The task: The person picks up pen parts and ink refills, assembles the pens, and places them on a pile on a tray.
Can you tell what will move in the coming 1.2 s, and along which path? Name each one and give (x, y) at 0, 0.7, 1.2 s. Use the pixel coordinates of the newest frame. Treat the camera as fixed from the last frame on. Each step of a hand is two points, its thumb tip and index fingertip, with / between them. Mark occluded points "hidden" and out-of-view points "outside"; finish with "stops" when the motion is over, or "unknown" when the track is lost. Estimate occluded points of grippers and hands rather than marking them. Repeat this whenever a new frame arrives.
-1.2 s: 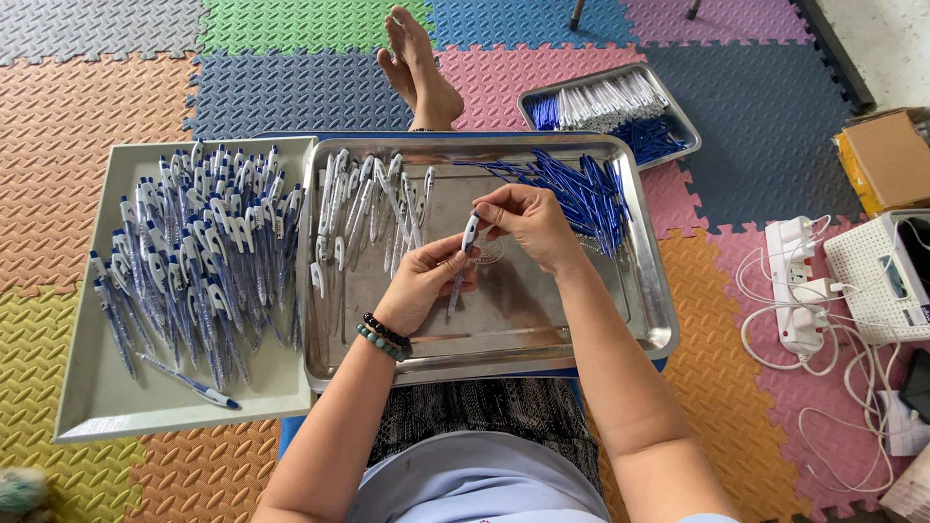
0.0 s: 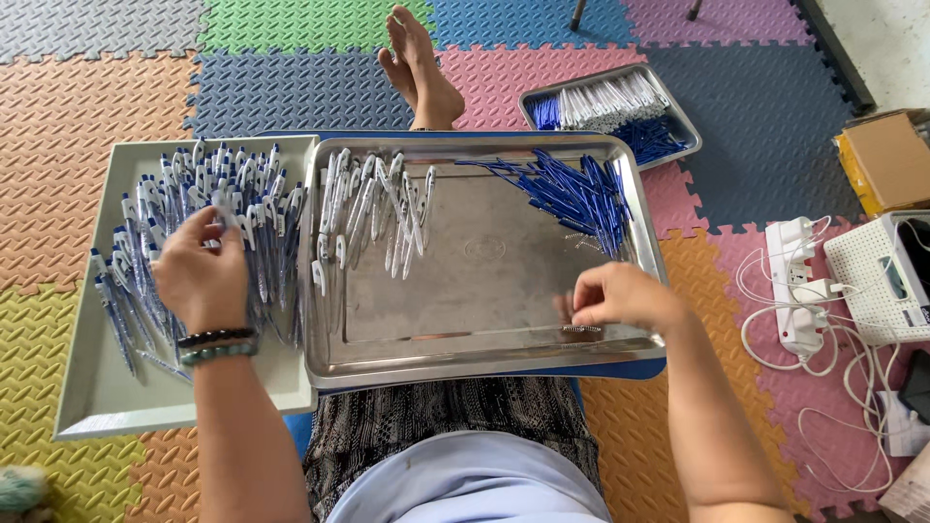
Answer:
clear pen barrel with white clip: (318, 288) (320, 282) (418, 258)
small metal pen spring: hidden (555, 269) (524, 260)
left hand: (233, 225)/(218, 208) (336, 287)/(310, 273) (428, 249)/(422, 220)
right hand: (577, 326)/(579, 315) (557, 276)/(552, 263) (522, 261)/(524, 249)

